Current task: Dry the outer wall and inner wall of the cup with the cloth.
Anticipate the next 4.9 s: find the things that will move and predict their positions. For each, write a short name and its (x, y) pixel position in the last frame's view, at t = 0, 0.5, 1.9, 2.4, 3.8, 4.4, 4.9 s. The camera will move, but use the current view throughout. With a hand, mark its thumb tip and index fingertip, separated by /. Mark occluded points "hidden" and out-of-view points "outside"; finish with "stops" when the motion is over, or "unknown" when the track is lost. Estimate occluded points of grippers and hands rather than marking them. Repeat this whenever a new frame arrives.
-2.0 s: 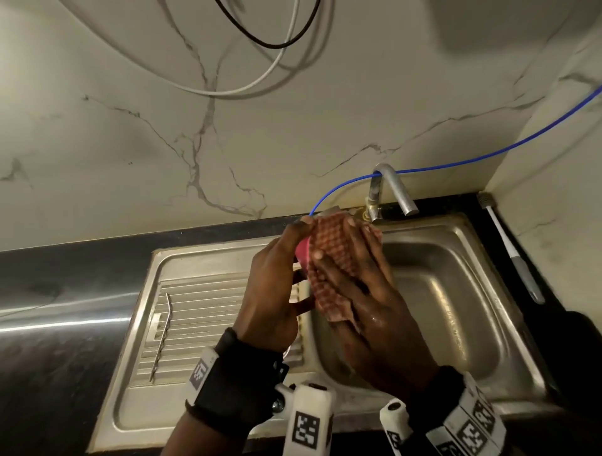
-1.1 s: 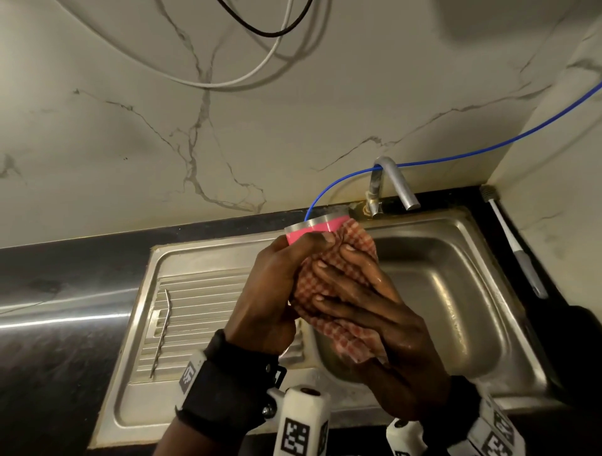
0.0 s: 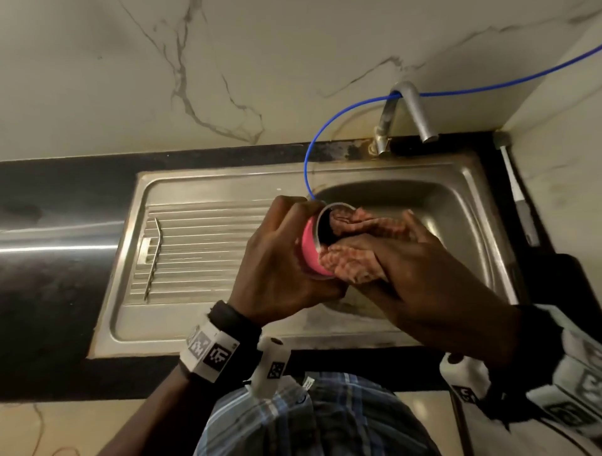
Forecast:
pink steel tumbler: (317, 244) (327, 266) (341, 268) (339, 280) (340, 291) (343, 291) (336, 265)
left hand: (347, 278)/(325, 212) (357, 302)/(342, 235) (367, 294)/(355, 244) (356, 306)/(355, 254) (330, 325)/(352, 246) (345, 334)/(362, 263) (337, 293)/(355, 241)
right hand: (346, 274)/(326, 247) (365, 313)/(332, 284) (366, 311)/(339, 294) (355, 330)/(326, 293) (337, 326)/(335, 296) (388, 316)/(390, 317) (344, 313)/(330, 280)

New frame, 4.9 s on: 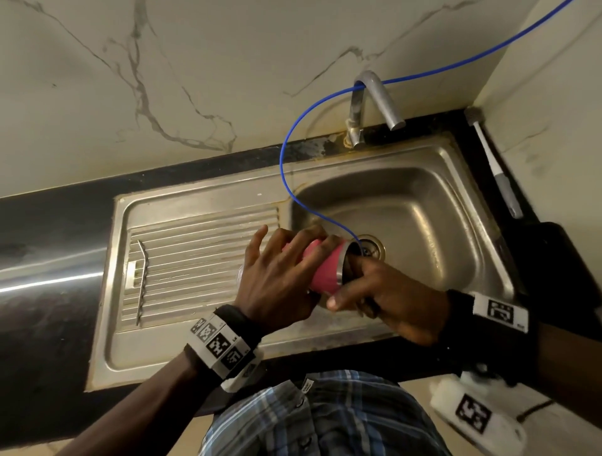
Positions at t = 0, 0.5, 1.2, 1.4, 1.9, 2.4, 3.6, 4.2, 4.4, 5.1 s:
pink steel tumbler: (318, 265) (321, 313) (327, 277) (320, 281) (328, 300) (329, 285) (297, 253) (289, 208) (290, 207) (274, 203)
red checkered cloth: hidden hidden (361, 287) (350, 291) hidden hidden (341, 267) (337, 218) (346, 200) (346, 240)
left hand: (323, 294)/(333, 239) (320, 352)/(340, 274) (323, 294)/(335, 253) (314, 295)/(328, 255) (320, 326)/(344, 273) (323, 313)/(349, 271) (306, 286)/(306, 236) (305, 221)/(281, 189) (305, 227)/(284, 181) (301, 241)/(260, 179)
right hand: (328, 315)/(313, 282) (388, 310)/(361, 316) (367, 330)/(315, 272) (349, 340)/(305, 287) (340, 319)/(323, 301) (345, 322)/(310, 281) (359, 296)/(312, 270) (328, 229)/(325, 199) (337, 197)/(323, 176) (355, 230)/(338, 224)

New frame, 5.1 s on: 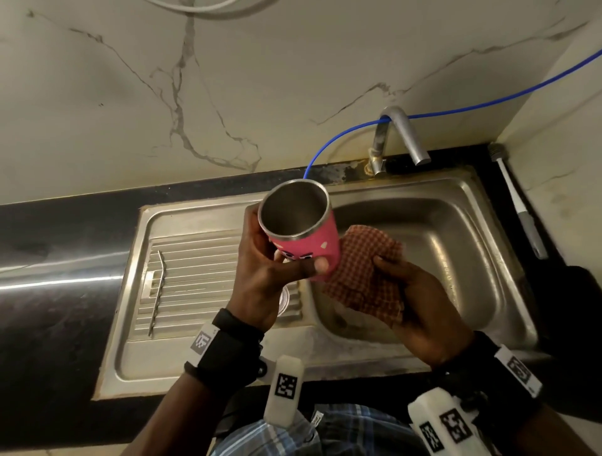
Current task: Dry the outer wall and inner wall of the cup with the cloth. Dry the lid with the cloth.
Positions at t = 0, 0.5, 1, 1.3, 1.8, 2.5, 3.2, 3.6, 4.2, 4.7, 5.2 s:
pink steel tumbler: (302, 233) (299, 245) (297, 246) (260, 236) (244, 238) (246, 242) (252, 244) stops
red checkered cloth: (367, 271) (333, 318) (340, 308) (333, 282) (311, 272) (329, 281) (362, 306) (393, 268) (389, 282) (403, 282) (395, 281)
clear plastic lid: (281, 299) (281, 299) (281, 299) (281, 299) (281, 299) (281, 299) (273, 292) (345, 278) (374, 273) (380, 257) (380, 268)
left hand: (324, 271)/(288, 207) (322, 290)/(281, 217) (322, 284)/(281, 223) (287, 264)/(249, 224) (270, 258)/(234, 229) (253, 270)/(231, 246) (290, 307)/(265, 274) (345, 294)/(337, 254) (351, 245)/(386, 273) (366, 240)/(371, 237) (367, 226)/(381, 269)
right hand: (377, 263)/(359, 254) (340, 293)/(324, 280) (344, 281)/(322, 272) (347, 270)/(328, 261) (316, 261)/(309, 252) (334, 269)/(327, 258) (368, 300)/(361, 287) (389, 265)/(387, 251) (382, 293)/(369, 272) (395, 266)/(375, 251) (387, 289)/(375, 273)

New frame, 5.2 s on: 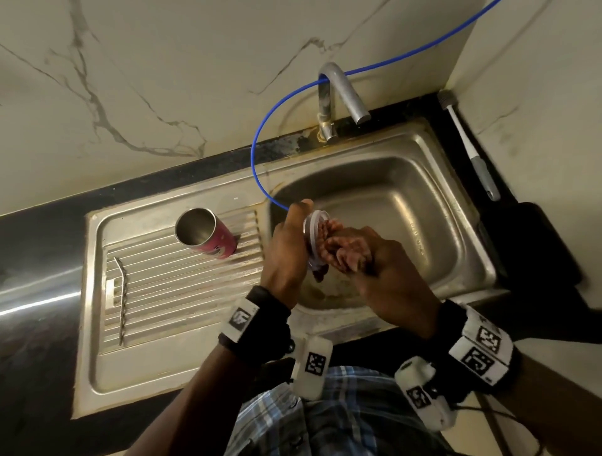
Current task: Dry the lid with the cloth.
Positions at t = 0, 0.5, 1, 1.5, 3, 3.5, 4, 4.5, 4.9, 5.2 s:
red checkered cloth: (343, 248) (344, 249) (360, 231) (338, 246) (332, 260) (344, 264) (365, 224) (368, 222) (379, 219) (381, 217)
clear plastic lid: (316, 239) (314, 239) (327, 230) (311, 237) (303, 247) (313, 236) (337, 254) (341, 244) (354, 239) (353, 246)
left hand: (308, 197)/(331, 238) (303, 201)/(336, 242) (312, 198)/(337, 217) (301, 197)/(341, 229) (301, 209)/(332, 242) (299, 213)/(310, 224) (314, 197)/(347, 229) (320, 169)/(368, 211) (327, 166)/(374, 220) (327, 171)/(371, 213)
right hand: (337, 257)/(323, 244) (335, 270)/(325, 241) (340, 237)/(338, 210) (343, 267)/(322, 236) (333, 278)/(316, 245) (332, 255)/(310, 244) (358, 232)/(354, 215) (366, 231)/(354, 215) (378, 221)/(360, 203) (375, 222)/(364, 204)

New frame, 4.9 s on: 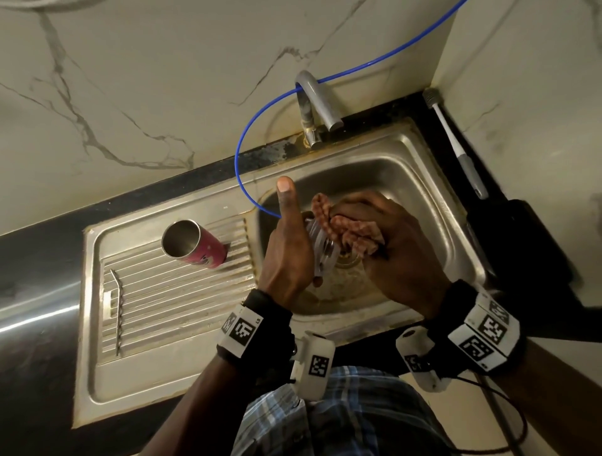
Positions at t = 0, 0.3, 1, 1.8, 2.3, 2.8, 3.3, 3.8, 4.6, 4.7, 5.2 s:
red checkered cloth: (346, 228) (349, 224) (356, 240) (356, 270) (364, 272) (355, 246) (364, 232) (398, 229) (353, 231) (343, 244) (346, 233)
clear plastic lid: (323, 248) (323, 254) (322, 243) (329, 236) (325, 221) (319, 224) (331, 231) (317, 225) (318, 237) (307, 231) (315, 238)
left hand: (287, 179)/(347, 227) (286, 184)/(344, 220) (295, 200)/(308, 242) (324, 211)/(335, 203) (335, 207)/(333, 192) (302, 191)/(306, 196) (313, 190)/(326, 211) (292, 185)/(305, 199) (303, 197)/(333, 223) (298, 194)/(324, 213) (300, 190)/(340, 219)
right hand: (343, 230)/(328, 212) (344, 230)/(333, 212) (344, 235)/(334, 220) (339, 261)/(321, 260) (364, 263)/(355, 261) (336, 244)/(337, 228) (344, 225)/(344, 216) (390, 214)/(394, 209) (345, 241)/(343, 232) (339, 256)/(337, 245) (332, 236)/(328, 227)

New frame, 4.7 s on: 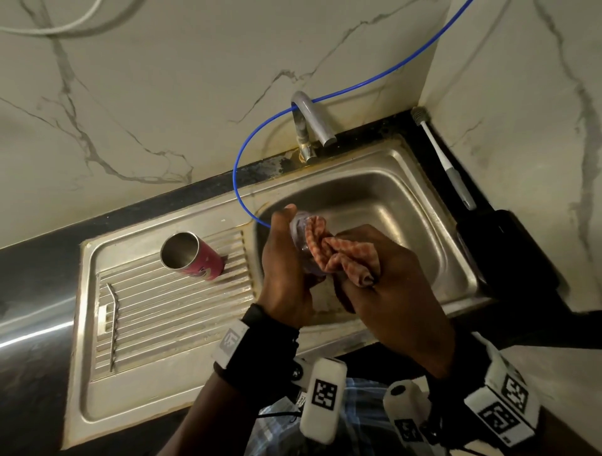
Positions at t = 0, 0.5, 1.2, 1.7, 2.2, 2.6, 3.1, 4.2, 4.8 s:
red checkered cloth: (339, 251) (341, 240) (338, 222) (341, 241) (343, 242) (347, 235) (341, 282) (368, 258) (337, 253)
clear plastic lid: (304, 240) (312, 246) (326, 269) (317, 271) (322, 273) (325, 272) (309, 227) (302, 229) (304, 243)
left hand: (295, 204)/(320, 222) (297, 201)/(336, 229) (305, 215)/(341, 238) (306, 210)/(341, 235) (310, 211)/(341, 235) (317, 217)/(337, 244) (280, 182)/(304, 194) (270, 187)/(293, 205) (289, 206)/(329, 229)
right hand: (335, 262)/(333, 252) (328, 242)/(324, 234) (326, 234)/(332, 231) (341, 255)/(320, 231) (333, 247)/(319, 235) (343, 242)/(326, 230) (344, 272)/(330, 257) (364, 245)/(363, 243) (328, 266)/(316, 243)

